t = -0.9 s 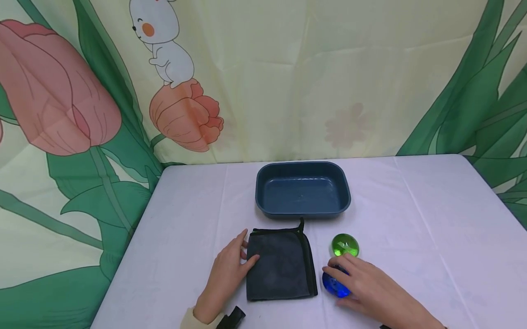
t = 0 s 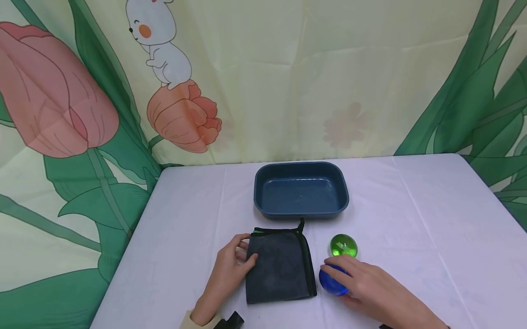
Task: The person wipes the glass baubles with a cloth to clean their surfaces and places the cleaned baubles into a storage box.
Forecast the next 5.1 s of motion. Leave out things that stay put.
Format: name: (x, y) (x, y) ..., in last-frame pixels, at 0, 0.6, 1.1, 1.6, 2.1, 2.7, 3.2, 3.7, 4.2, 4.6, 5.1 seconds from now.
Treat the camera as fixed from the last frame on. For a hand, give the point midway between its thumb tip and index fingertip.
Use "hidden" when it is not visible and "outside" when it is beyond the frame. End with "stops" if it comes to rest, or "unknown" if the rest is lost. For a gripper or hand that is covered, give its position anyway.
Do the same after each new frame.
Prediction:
blue glass bauble: (333, 279) (328, 260) (314, 254) (300, 253) (303, 250) (305, 248) (300, 248) (298, 246) stops
dark gray cleaning cloth: (280, 265) (283, 264) (287, 263) (289, 265) (293, 267) (296, 266) (294, 265) stops
left hand: (258, 247) (265, 242) (271, 239) (278, 239) (285, 251) (299, 254) (302, 252) (300, 247) (295, 245) stops
right hand: (333, 288) (325, 264) (312, 258) (298, 257) (302, 254) (305, 250) (302, 248) (305, 244) (308, 254) (306, 250) (307, 244)

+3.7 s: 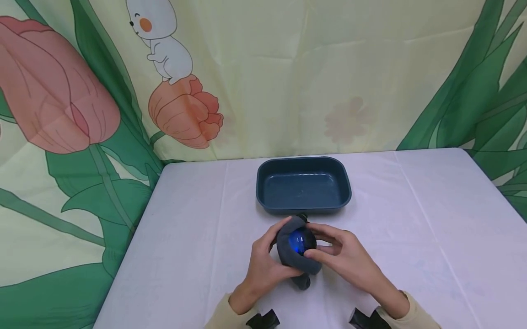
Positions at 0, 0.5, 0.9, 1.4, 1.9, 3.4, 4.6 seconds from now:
left hand: (303, 242) (298, 240) (298, 239) (299, 239) (296, 236) stops
right hand: (309, 239) (311, 249) (309, 244) (310, 238) (311, 245) (306, 240) (307, 238)

